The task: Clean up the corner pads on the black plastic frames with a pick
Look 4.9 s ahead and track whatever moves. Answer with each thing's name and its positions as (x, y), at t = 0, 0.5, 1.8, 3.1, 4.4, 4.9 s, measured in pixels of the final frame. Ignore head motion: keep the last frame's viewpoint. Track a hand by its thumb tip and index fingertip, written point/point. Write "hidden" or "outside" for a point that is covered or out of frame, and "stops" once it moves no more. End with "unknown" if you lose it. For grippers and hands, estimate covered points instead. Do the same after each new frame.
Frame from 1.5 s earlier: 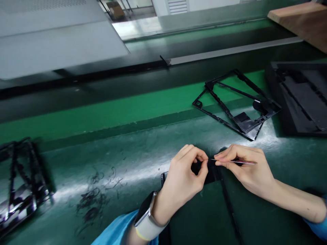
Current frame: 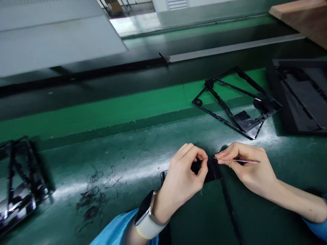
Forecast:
black rectangular plastic frame: (197, 208) (197, 207) (197, 208) (205, 221) (205, 221) (205, 218)
pink-handled metal pick: (237, 161) (237, 160) (238, 161) (251, 155) (241, 152) (238, 151)
left hand: (202, 158)/(206, 163) (202, 158)/(206, 163) (202, 158)/(205, 164) (169, 165)/(163, 176) (166, 165)/(171, 165) (181, 174)/(173, 174)
right hand: (222, 159)/(225, 166) (221, 159)/(224, 166) (222, 159)/(227, 167) (230, 154)/(236, 158) (225, 159)/(230, 161) (223, 160)/(226, 158)

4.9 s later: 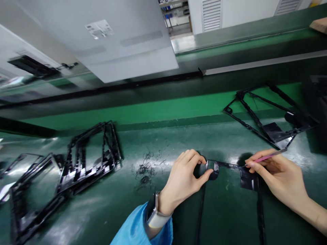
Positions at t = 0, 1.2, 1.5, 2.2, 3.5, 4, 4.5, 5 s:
black rectangular plastic frame: (231, 207) (208, 163) (211, 160) (205, 159) (205, 156) stops
pink-handled metal pick: (266, 158) (276, 139) (267, 149) (267, 157) (263, 156) (263, 157) stops
left hand: (209, 168)/(204, 166) (248, 164)/(251, 168) (238, 170)/(242, 152) (239, 174)/(241, 155) stops
right hand: (249, 163)/(253, 162) (266, 137)/(262, 136) (259, 153)/(255, 153) (257, 158)/(255, 163) (258, 158)/(254, 163) stops

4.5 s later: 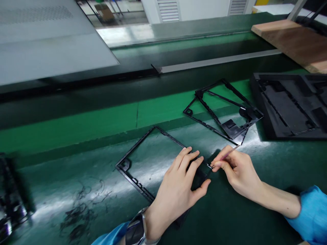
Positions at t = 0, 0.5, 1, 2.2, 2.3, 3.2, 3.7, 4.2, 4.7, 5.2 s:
black rectangular plastic frame: (165, 172) (164, 172) (163, 172) (172, 176) (178, 179) (195, 191) (192, 192) (200, 172) (205, 159) (204, 141)
pink-handled metal pick: (224, 157) (224, 159) (225, 161) (221, 154) (220, 158) (219, 170) (220, 172) (225, 168) (236, 164) (244, 164)
left hand: (205, 178)/(203, 160) (205, 177)/(203, 159) (204, 177)/(203, 159) (208, 183)/(209, 168) (211, 188)/(213, 173) (227, 210)/(237, 212) (229, 223)/(232, 209) (218, 204)/(229, 215) (214, 201)/(218, 217) (209, 198)/(212, 215)
right hand: (218, 159)/(216, 165) (220, 160)/(214, 166) (220, 160)/(214, 167) (216, 156)/(216, 168) (212, 160)/(218, 175) (211, 176)/(216, 184) (211, 186)/(210, 188) (220, 173)/(213, 181) (231, 163)/(221, 174) (240, 161)/(227, 172)

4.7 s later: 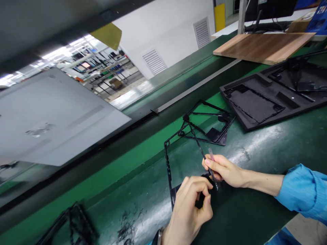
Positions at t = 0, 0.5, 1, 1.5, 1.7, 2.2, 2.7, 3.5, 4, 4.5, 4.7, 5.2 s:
black rectangular plastic frame: (190, 162) (185, 150) (190, 142) (192, 139) (192, 138) (188, 145) (186, 147) (188, 147) (188, 147) (190, 142) (190, 143) (189, 147)
pink-handled metal pick: (213, 159) (217, 157) (218, 157) (219, 151) (220, 151) (217, 158) (218, 157) (218, 159) (217, 164) (221, 161) (220, 162) (217, 165)
left hand: (204, 190)/(206, 200) (199, 189)/(201, 198) (197, 194)/(206, 185) (184, 181)/(189, 183) (192, 185)/(196, 190) (200, 182)/(202, 190) (195, 181)/(196, 193) (209, 189)/(213, 188) (209, 188)/(211, 191) (205, 185)/(207, 188) (208, 188)/(211, 187) (207, 190)/(214, 190)
right hand: (204, 159)/(208, 170) (209, 156)/(210, 167) (210, 156)/(210, 167) (211, 149)/(211, 159) (212, 150)/(211, 160) (209, 157)/(211, 168) (209, 156)/(212, 167) (210, 158)/(212, 169) (209, 163)/(212, 173) (213, 159)/(213, 171) (211, 160)/(213, 171) (208, 164)/(211, 174)

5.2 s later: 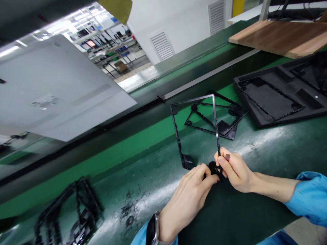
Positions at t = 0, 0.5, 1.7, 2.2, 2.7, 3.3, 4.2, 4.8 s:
black rectangular plastic frame: (198, 137) (195, 139) (204, 135) (216, 162) (226, 173) stops
pink-handled metal pick: (227, 159) (225, 161) (230, 154) (226, 158) (222, 162) (218, 165) (220, 205) (219, 206)
left hand: (212, 181)/(220, 182) (214, 183)/(220, 183) (190, 163)/(191, 155) (180, 155)/(185, 151) (185, 166)/(189, 160) (195, 175)/(191, 161) stops
right hand: (218, 156)/(219, 167) (216, 160)/(218, 170) (221, 154)/(216, 160) (219, 214)/(229, 231) unknown

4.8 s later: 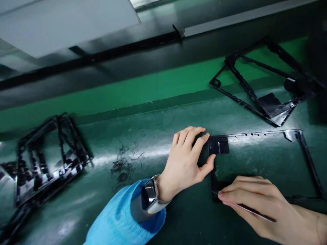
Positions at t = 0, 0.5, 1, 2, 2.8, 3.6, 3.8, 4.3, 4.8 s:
right hand: (232, 202)/(220, 203) (235, 203)/(221, 207) (237, 203)/(221, 204) (240, 201)/(225, 210) (240, 199)/(222, 208) (239, 199)/(223, 207) (240, 198)/(223, 206) (239, 200)/(224, 209) (239, 199)/(222, 207)

